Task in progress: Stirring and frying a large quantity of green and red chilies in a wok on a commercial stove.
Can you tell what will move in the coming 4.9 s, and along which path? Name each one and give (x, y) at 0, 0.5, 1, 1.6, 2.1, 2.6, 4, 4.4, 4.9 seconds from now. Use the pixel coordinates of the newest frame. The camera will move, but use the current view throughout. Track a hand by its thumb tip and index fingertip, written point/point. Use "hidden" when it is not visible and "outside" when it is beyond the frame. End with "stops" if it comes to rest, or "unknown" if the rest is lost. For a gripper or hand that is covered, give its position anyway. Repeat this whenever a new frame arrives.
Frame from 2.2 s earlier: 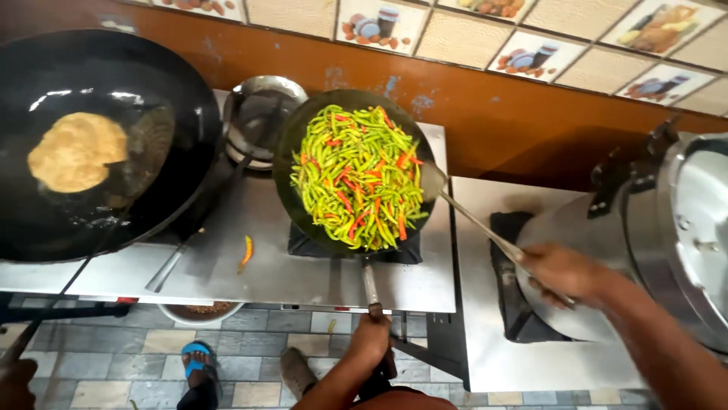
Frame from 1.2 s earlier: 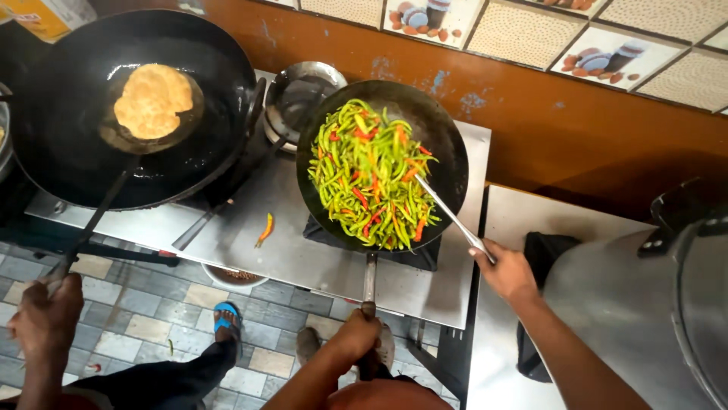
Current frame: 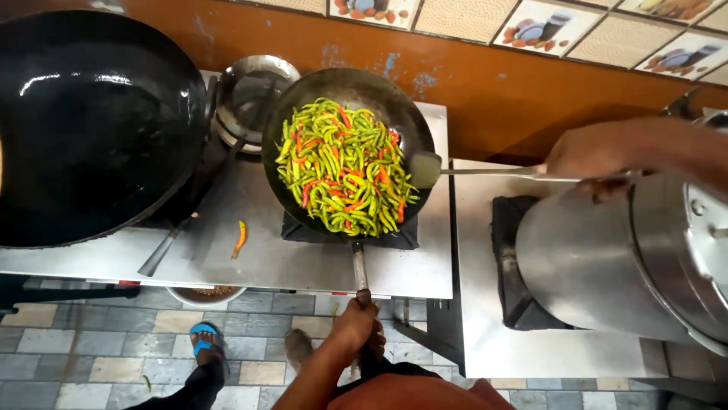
long metal spatula: (500, 172) (430, 240) (415, 215) (387, 213) (478, 197) (458, 208) (406, 185) (452, 178) (441, 259)
small long-handled wok: (348, 155) (346, 155) (358, 164) (349, 160) (356, 160) (351, 157) (356, 146) (351, 157) (329, 169)
pile of green and red chilies: (345, 169) (334, 166) (350, 162) (341, 167) (349, 168) (340, 166) (347, 158) (344, 169) (314, 186)
left hand: (376, 305)/(373, 309) (374, 310)/(366, 311) (375, 317)/(367, 316) (375, 312)/(369, 315) (379, 313)/(376, 317) (373, 319)/(375, 321) (308, 279)/(293, 285) (308, 292)/(296, 297) (339, 316)/(330, 315)
right hand: (547, 171)/(572, 188) (453, 254)/(444, 266) (434, 247)/(439, 259) (467, 280)/(458, 255) (521, 273)/(528, 258) (492, 246)/(487, 253) (477, 221)/(470, 205) (509, 237)/(509, 210) (514, 295)/(512, 265)

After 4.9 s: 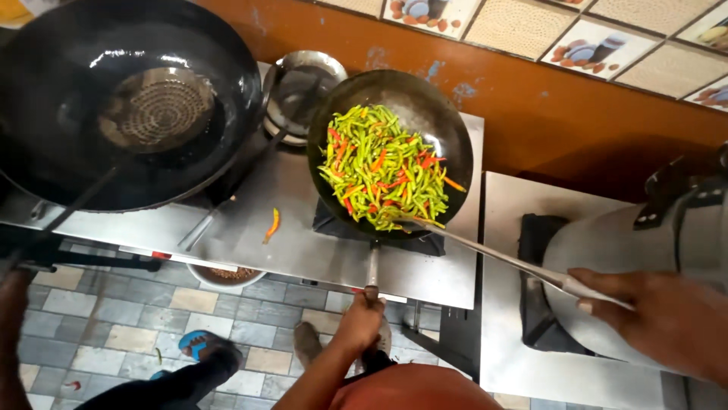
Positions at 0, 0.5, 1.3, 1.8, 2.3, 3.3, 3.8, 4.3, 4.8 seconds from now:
long metal spatula: (500, 256) (475, 281) (411, 232) (414, 203) (406, 196) (427, 260) (381, 216) (417, 199) (440, 221)
small long-handled wok: (390, 156) (399, 159) (395, 157) (397, 154) (391, 150) (385, 151) (386, 150) (395, 152) (409, 158)
pile of green and red chilies: (383, 169) (392, 170) (397, 147) (401, 141) (392, 142) (379, 149) (390, 142) (409, 144) (421, 156)
left hand: (380, 298)/(369, 297) (399, 309)/(381, 308) (399, 312)/(379, 310) (400, 306)/(379, 303) (401, 303)/(382, 302) (409, 306)/(388, 304) (411, 312)/(407, 317) (412, 306)/(402, 303) (422, 306)/(417, 313)
right hand: (578, 301)/(575, 273) (526, 327)/(511, 300) (418, 283)/(425, 256) (420, 256)/(429, 236) (422, 261)/(431, 240) (483, 319)/(472, 298) (390, 277)/(400, 252) (443, 258)/(451, 248) (487, 275)/(486, 258)

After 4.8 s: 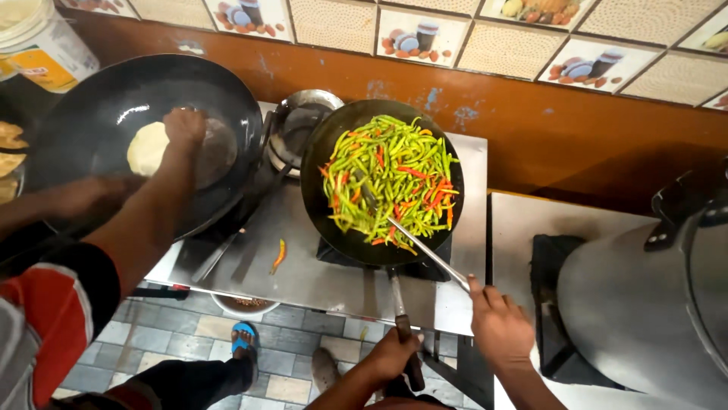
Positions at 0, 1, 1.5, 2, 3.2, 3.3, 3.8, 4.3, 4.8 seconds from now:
long metal spatula: (419, 245) (509, 289) (468, 267) (444, 265) (420, 205) (426, 210) (461, 204) (471, 202) (486, 157)
small long-handled wok: (382, 183) (366, 175) (369, 179) (354, 175) (363, 172) (368, 171) (373, 172) (363, 172) (346, 172)
pile of green and red chilies: (388, 181) (366, 183) (370, 182) (362, 178) (355, 178) (360, 177) (365, 181) (356, 180) (342, 181)
left hand: (419, 337)/(415, 346) (415, 331)/(408, 329) (414, 333)/(403, 326) (397, 329)/(392, 329) (384, 328)/(375, 325) (386, 327)/(379, 323) (396, 321)/(392, 323) (394, 316)/(388, 319) (384, 310)/(378, 314)
right hand: (476, 296)/(472, 278) (590, 368)/(588, 327) (509, 323)/(510, 295) (480, 321)/(477, 332) (474, 252)/(482, 242) (492, 260)/(492, 246) (517, 271)/(530, 258) (535, 248)/(550, 247) (547, 119)/(562, 127)

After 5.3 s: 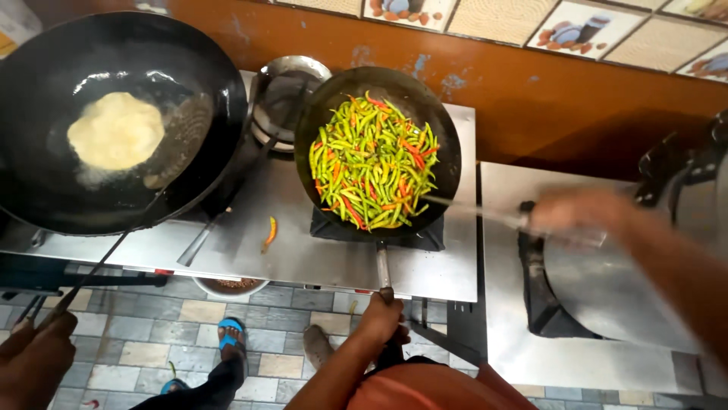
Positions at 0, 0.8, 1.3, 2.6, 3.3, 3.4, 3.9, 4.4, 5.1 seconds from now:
long metal spatula: (483, 212) (436, 217) (453, 198) (540, 209) (428, 216) (434, 220) (445, 217) (437, 202) (498, 192)
small long-handled wok: (378, 154) (395, 157) (397, 155) (397, 148) (389, 156) stops
pile of green and red chilies: (372, 162) (385, 155) (388, 162) (394, 162) (387, 147) (390, 150) (389, 159) (384, 164) (386, 168)
left hand: (401, 299)/(395, 300) (389, 307)/(378, 300) (389, 304)/(379, 302) (428, 300)/(416, 301) (408, 308)/(400, 309) (407, 309)/(398, 309) (408, 309)/(402, 311) (405, 307)/(401, 310) (401, 310)/(395, 308)
right hand: (530, 224)/(533, 233) (456, 242)/(458, 259) (481, 248)/(489, 247) (587, 202)/(623, 218) (449, 245)/(449, 264) (450, 242)/(452, 262) (466, 247)/(475, 258) (498, 257)/(505, 248) (551, 259)/(566, 244)

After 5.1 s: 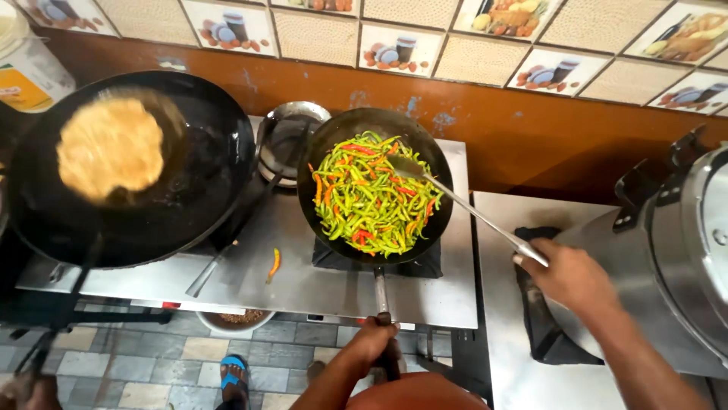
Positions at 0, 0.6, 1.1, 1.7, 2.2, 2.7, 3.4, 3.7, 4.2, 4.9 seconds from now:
long metal spatula: (469, 207) (460, 228) (460, 237) (442, 225) (427, 213) (413, 201) (441, 255) (441, 238) (457, 277) (426, 318)
small long-handled wok: (375, 187) (354, 188) (355, 191) (352, 201) (342, 225) (359, 212) (378, 199) (372, 204) (357, 199) (358, 202)
pile of green and red chilies: (374, 194) (349, 194) (352, 197) (348, 209) (350, 218) (352, 226) (374, 217) (367, 223) (350, 220) (350, 221)
left hand: (396, 325)/(390, 325) (382, 329)/(382, 331) (379, 327)/(380, 331) (370, 336)/(367, 337) (337, 366)/(336, 364) (349, 366)/(346, 362) (373, 338)/(369, 337) (372, 340)/(367, 344) stops
right hand: (518, 257)/(529, 245) (496, 280)/(496, 291) (487, 281)/(490, 290) (477, 254)/(479, 265) unknown

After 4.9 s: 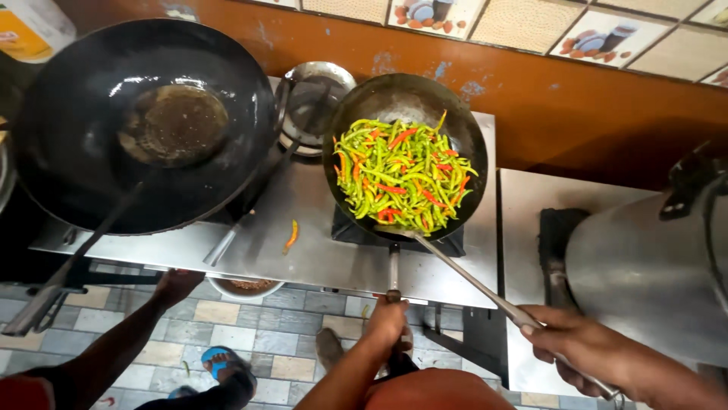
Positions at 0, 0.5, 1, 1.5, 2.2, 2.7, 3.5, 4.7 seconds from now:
long metal spatula: (478, 285) (428, 241) (424, 248) (417, 262) (543, 182) (562, 207) (476, 215) (434, 202)
small long-handled wok: (405, 159) (404, 162) (394, 176) (380, 178) (415, 159) (418, 154) (406, 157) (405, 158)
pile of green and red chilies: (403, 175) (403, 155) (395, 166) (381, 177) (410, 162) (413, 157) (396, 158) (401, 166)
left hand: (406, 302)/(399, 301) (403, 305)/(400, 306) (389, 316)/(384, 317) (374, 329)/(367, 329) (406, 316)/(400, 313) (414, 316)/(408, 314) (406, 306)/(393, 303) (398, 307)/(387, 308)
right hand: (527, 331)/(518, 316) (453, 299)/(455, 285) (448, 293)/(452, 284) (468, 311)/(455, 317) (561, 254)/(575, 262) (587, 278)/(591, 288) (505, 236)/(493, 247) (508, 277)/(494, 241)

